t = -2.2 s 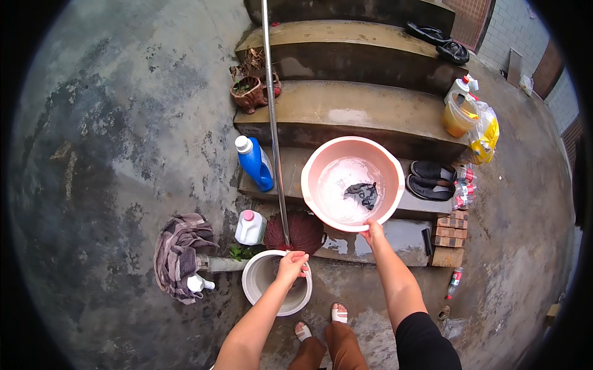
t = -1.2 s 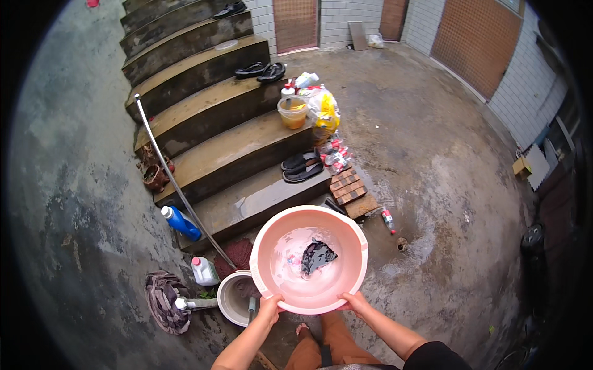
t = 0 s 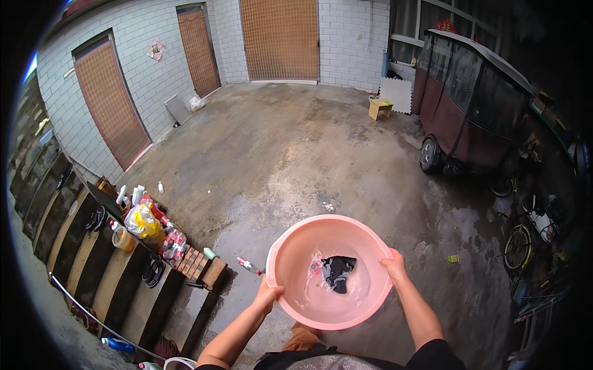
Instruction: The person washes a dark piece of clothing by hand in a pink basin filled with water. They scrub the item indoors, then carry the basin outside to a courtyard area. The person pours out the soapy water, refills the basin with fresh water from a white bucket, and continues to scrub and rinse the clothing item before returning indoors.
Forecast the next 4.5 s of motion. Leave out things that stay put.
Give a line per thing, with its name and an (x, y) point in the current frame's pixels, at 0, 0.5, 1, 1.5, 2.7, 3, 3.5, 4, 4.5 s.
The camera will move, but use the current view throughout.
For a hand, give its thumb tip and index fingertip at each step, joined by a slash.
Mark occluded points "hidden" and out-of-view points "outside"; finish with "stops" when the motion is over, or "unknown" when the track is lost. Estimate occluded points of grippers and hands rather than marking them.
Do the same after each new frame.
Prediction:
pink plastic basin: (330, 272) (375, 184) (380, 130) (372, 99) (343, 67) (337, 62) (326, 55) (318, 52) (313, 51)
small dark garment: (337, 272) (375, 185) (381, 129) (372, 100) (343, 67) (339, 62) (327, 55) (319, 52) (314, 51)
left hand: (283, 290)/(280, 278) (339, 170)/(333, 166) (353, 121)/(348, 123) (351, 90)/(348, 93) (329, 64)/(327, 66) (325, 59)/(323, 61) (315, 53)/(314, 54) (309, 50)/(307, 52) (306, 49)/(305, 50)
right hand: (380, 259)/(382, 249) (413, 191)/(413, 185) (407, 133)/(407, 130) (393, 102)/(393, 100) (356, 67)/(356, 67) (349, 62)/(349, 62) (336, 54)/(335, 55) (325, 50)/(326, 50) (317, 48)/(319, 49)

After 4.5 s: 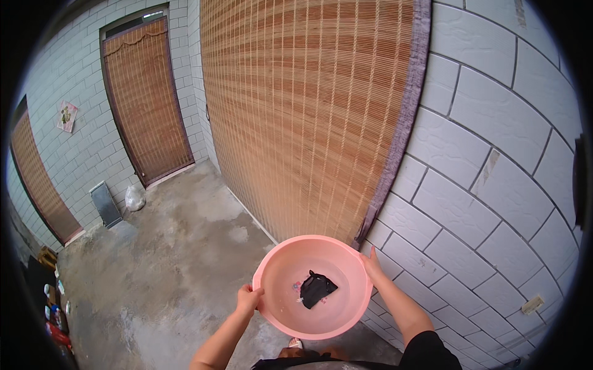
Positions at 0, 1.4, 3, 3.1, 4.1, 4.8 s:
pink plastic basin: (312, 287) outside (279, 285) (281, 280) (316, 160) (350, 123)
small dark garment: (316, 289) outside (286, 269) (287, 265) (310, 156) (344, 121)
wide bamboo door curtain: (301, 116) (227, 98) (99, 219) (104, 212) (208, 97) (208, 97)
left hand: (263, 290)/(258, 290) outside (330, 254)/(349, 264) (329, 249)/(347, 258) (314, 141)/(322, 140) (331, 113)/(333, 110)
right hand: (360, 255)/(374, 247) (206, 316)/(209, 322) (224, 326)/(237, 353) (228, 323)/(242, 350) (335, 181)/(348, 182) (375, 131)/(381, 131)

